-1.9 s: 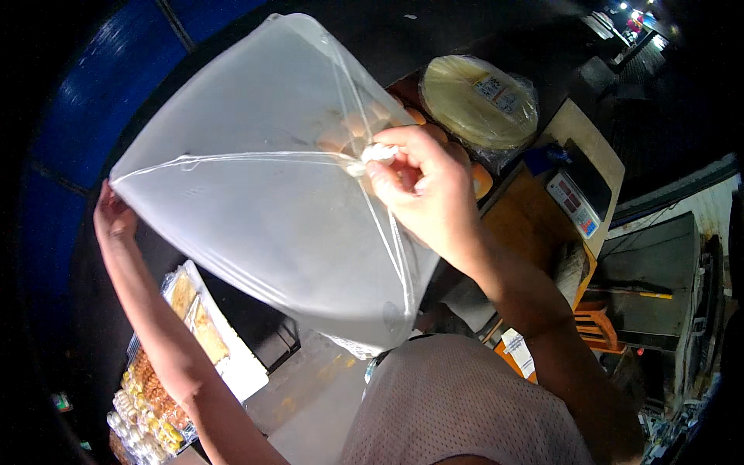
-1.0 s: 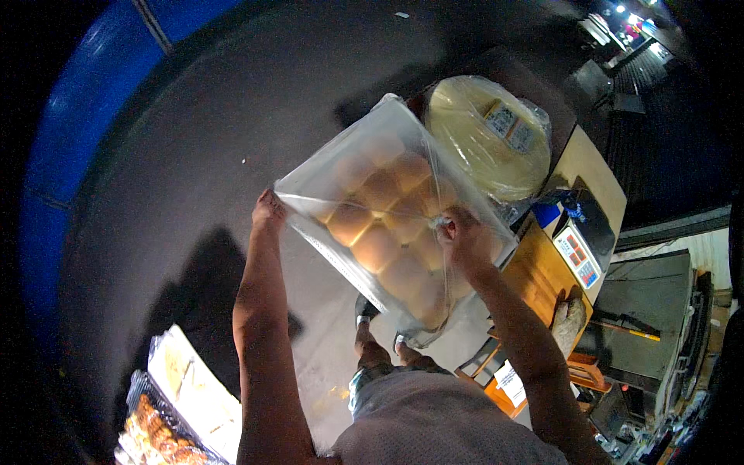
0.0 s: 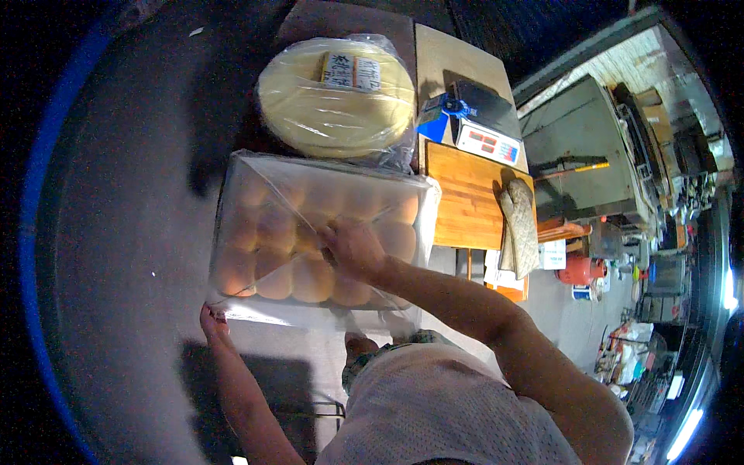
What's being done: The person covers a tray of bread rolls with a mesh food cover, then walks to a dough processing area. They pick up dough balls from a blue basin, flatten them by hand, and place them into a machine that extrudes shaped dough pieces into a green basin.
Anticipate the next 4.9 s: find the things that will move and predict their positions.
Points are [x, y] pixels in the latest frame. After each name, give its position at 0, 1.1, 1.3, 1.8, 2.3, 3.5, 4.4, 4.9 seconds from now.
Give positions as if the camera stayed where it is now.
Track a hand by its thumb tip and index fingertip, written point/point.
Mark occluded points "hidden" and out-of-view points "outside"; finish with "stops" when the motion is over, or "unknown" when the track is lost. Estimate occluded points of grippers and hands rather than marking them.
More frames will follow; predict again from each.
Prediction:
white mesh food cover: [320, 238] [316, 235] [316, 236] [336, 232] stops
grey quilted oven mitts: [518, 227] [518, 227] [518, 227] [518, 227] [518, 227] [503, 230] [604, 318] [618, 316]
left hand: [204, 300]/[209, 296] [211, 303]/[215, 304] [218, 299]/[222, 300] [239, 341]/[245, 342] [365, 345]/[360, 342] [485, 230]/[472, 232] [597, 303]/[589, 300] [609, 305]/[605, 307]
right hand: [326, 249]/[325, 236] [320, 245]/[314, 227] [334, 247]/[328, 230] [383, 260]/[380, 237] [489, 339]/[488, 339] [483, 373]/[481, 372] [596, 327]/[587, 327] [617, 324]/[612, 323]

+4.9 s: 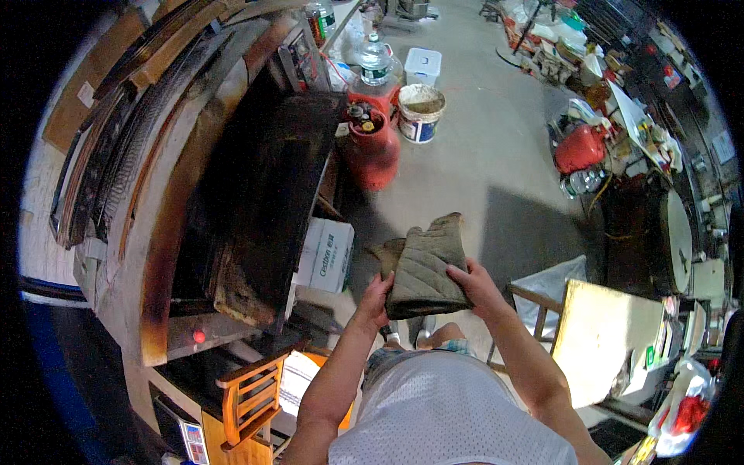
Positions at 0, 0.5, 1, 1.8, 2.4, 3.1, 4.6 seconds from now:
grey quilted oven mitts: [425, 270] [424, 188] [411, 122] outside [296, 2] stops
metal oven door: [279, 209] [279, 209] [279, 209] [279, 209] [279, 209] [291, 210] [251, 228]
left hand: [392, 271]/[400, 266] [390, 193]/[413, 192] [402, 121]/[399, 120] [318, 47]/[307, 56] [331, 256]/[329, 240] [319, 257]/[311, 235] [353, 232]/[363, 236]
right hand: [451, 265]/[447, 261] [436, 178]/[431, 180] [436, 123]/[434, 131] outside [383, 18]/[376, 18] [431, 103]/[433, 107] [457, 133]/[461, 138]

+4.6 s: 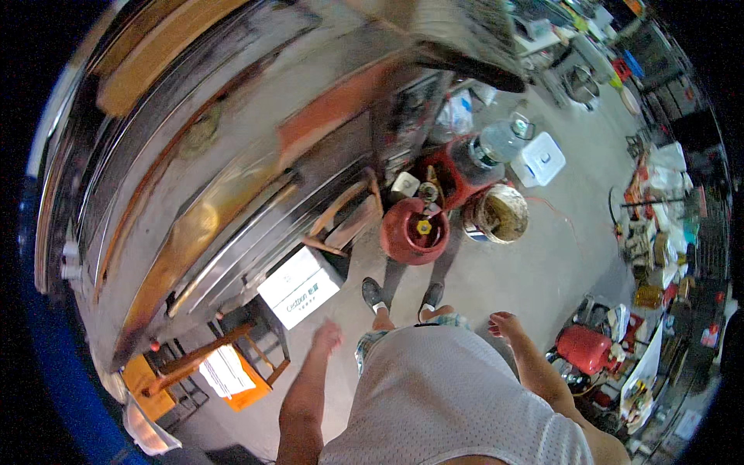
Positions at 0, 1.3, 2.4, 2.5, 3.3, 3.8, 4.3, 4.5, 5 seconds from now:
left hand: [333, 317]/[340, 323] [584, 212]/[580, 213] [616, 139]/[614, 141] [628, 127]/[626, 129] [626, 114]/[628, 117] [631, 78]/[630, 80] [627, 88]/[626, 91] [623, 76]/[622, 79] [615, 54]/[614, 55]
right hand: [494, 315]/[493, 317] [570, 348]/[564, 351] [643, 200]/[642, 204] [646, 188]/[644, 192] [662, 175]/[661, 175] [654, 143]/[655, 146] [651, 109]/[652, 111] [650, 100]/[651, 102] [645, 84]/[644, 86]

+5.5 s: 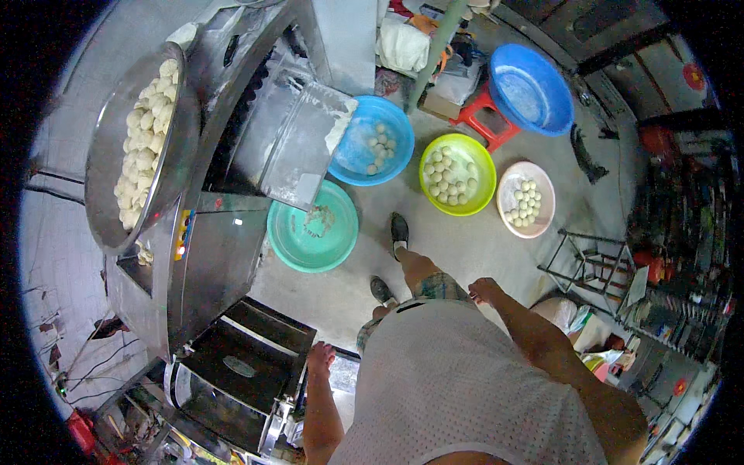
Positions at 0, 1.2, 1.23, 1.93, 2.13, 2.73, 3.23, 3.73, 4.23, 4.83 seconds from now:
light blue plastic basin: [370, 141] [370, 141] [363, 142] [381, 171] [362, 182] [272, 243] [235, 297] [234, 297] [247, 292] [249, 293]
dough ball: hidden hidden hidden hidden hidden [302, 229] [266, 242] [259, 240] [264, 239] [272, 220]
dough ball: hidden hidden hidden hidden hidden [279, 209] [232, 236] [220, 241] [219, 246] [226, 238]
dough ball: hidden hidden hidden hidden hidden [258, 203] [218, 249] [210, 254] [208, 261] [214, 254]
dough ball: hidden hidden hidden hidden hidden [268, 243] [224, 297] [217, 305] [217, 314] [222, 303]
dough ball: hidden hidden hidden hidden hidden [275, 235] [233, 289] [226, 294] [226, 301] [232, 292]
dough ball: hidden hidden hidden hidden hidden [256, 245] [214, 294] [206, 302] [207, 312] [211, 303]
dough ball: hidden hidden hidden hidden hidden [260, 263] [219, 314] [212, 322] [216, 332] [220, 323]
dough ball: hidden hidden hidden hidden hidden [273, 258] [233, 308] [228, 315] [231, 323] [236, 314]
dough ball: hidden hidden hidden hidden hidden [281, 275] [244, 325] [239, 332] [244, 338] [248, 328]
left hand: [314, 343]/[318, 341] [365, 272]/[383, 259] [365, 274]/[382, 261] [378, 271]/[399, 262] [346, 282]/[364, 262] [299, 323]/[288, 313] [279, 374]/[270, 365] [276, 380]/[264, 376] [285, 383]/[267, 380] [286, 373]/[266, 370]
right hand: [464, 286]/[466, 289] [409, 176]/[411, 180] [405, 176]/[407, 179] [432, 173]/[433, 175] [457, 170]/[452, 168] [362, 165]/[353, 151] [295, 205]/[287, 189] [288, 197]/[280, 182] [273, 201]/[264, 189] [287, 219]/[271, 221]

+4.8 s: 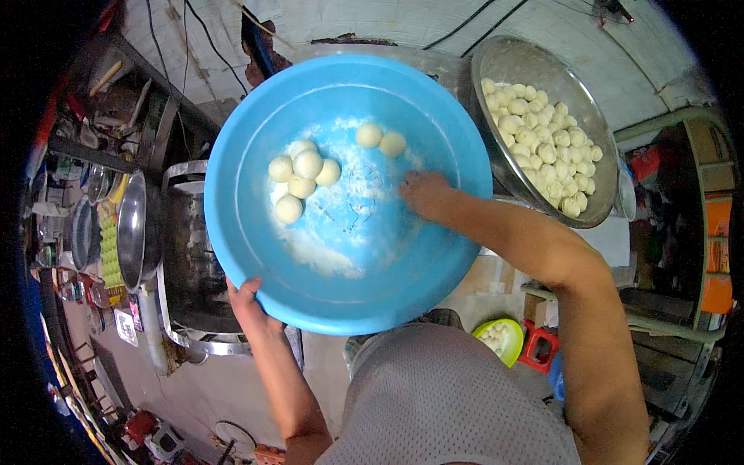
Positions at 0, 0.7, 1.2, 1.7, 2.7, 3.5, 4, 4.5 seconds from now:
dough ball: [407, 187] [369, 111] hidden hidden hidden hidden hidden hidden
dough ball: [393, 144] [379, 147] [380, 148] [379, 151] [379, 155] hidden hidden [392, 113]
dough ball: [369, 135] [356, 139] [356, 139] [356, 144] [358, 144] [358, 135] [358, 138] [376, 89]
right hand: [416, 203]/[404, 187] [366, 120]/[369, 100] [350, 132]/[350, 121] [356, 146]/[355, 134] [357, 133]/[359, 131] [361, 163]/[370, 163] [376, 157]/[358, 142] [389, 92]/[375, 80]

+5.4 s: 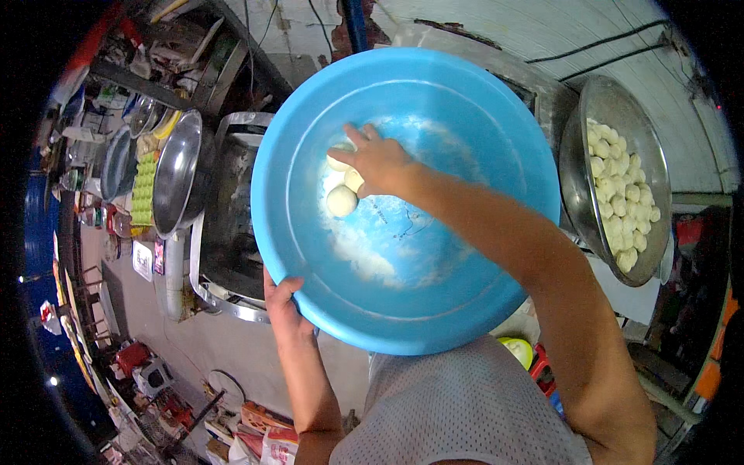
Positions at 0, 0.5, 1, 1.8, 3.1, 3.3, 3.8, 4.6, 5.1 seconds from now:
light blue plastic basin: [405, 201] [406, 201] [411, 197] [414, 193] [415, 190] stops
dough ball: [369, 154] [369, 150] [402, 129] [431, 127] [529, 70] hidden hidden hidden hidden
dough ball: [394, 171] [398, 169] [433, 158] [456, 137] [569, 74] [554, 87] hidden hidden hidden
dough ball: [383, 134] [392, 129] hidden hidden [444, 120] [441, 121] [467, 109] [521, 86] [488, 119]
dough ball: [338, 156] [362, 129] [384, 131] [392, 154] stops
dough ball: [353, 179] [370, 169] [387, 160] [429, 148] [416, 173] stops
dough ball: [342, 200] [341, 200] [345, 197] [350, 194] stops
left hand: [298, 281]/[285, 245] [300, 279]/[286, 243] [294, 268]/[256, 239] [296, 267]/[270, 226] [292, 264]/[276, 229] [292, 264]/[276, 229] [295, 264]/[279, 229] [292, 261]/[277, 227] [292, 257]/[279, 225]
right hand: [366, 189]/[331, 153] [378, 148]/[374, 136] [399, 166]/[406, 149] [447, 118]/[447, 127] [575, 60]/[548, 60] [565, 71]/[553, 83] [434, 129]/[428, 111] [522, 88]/[507, 90] [492, 115]/[474, 111]

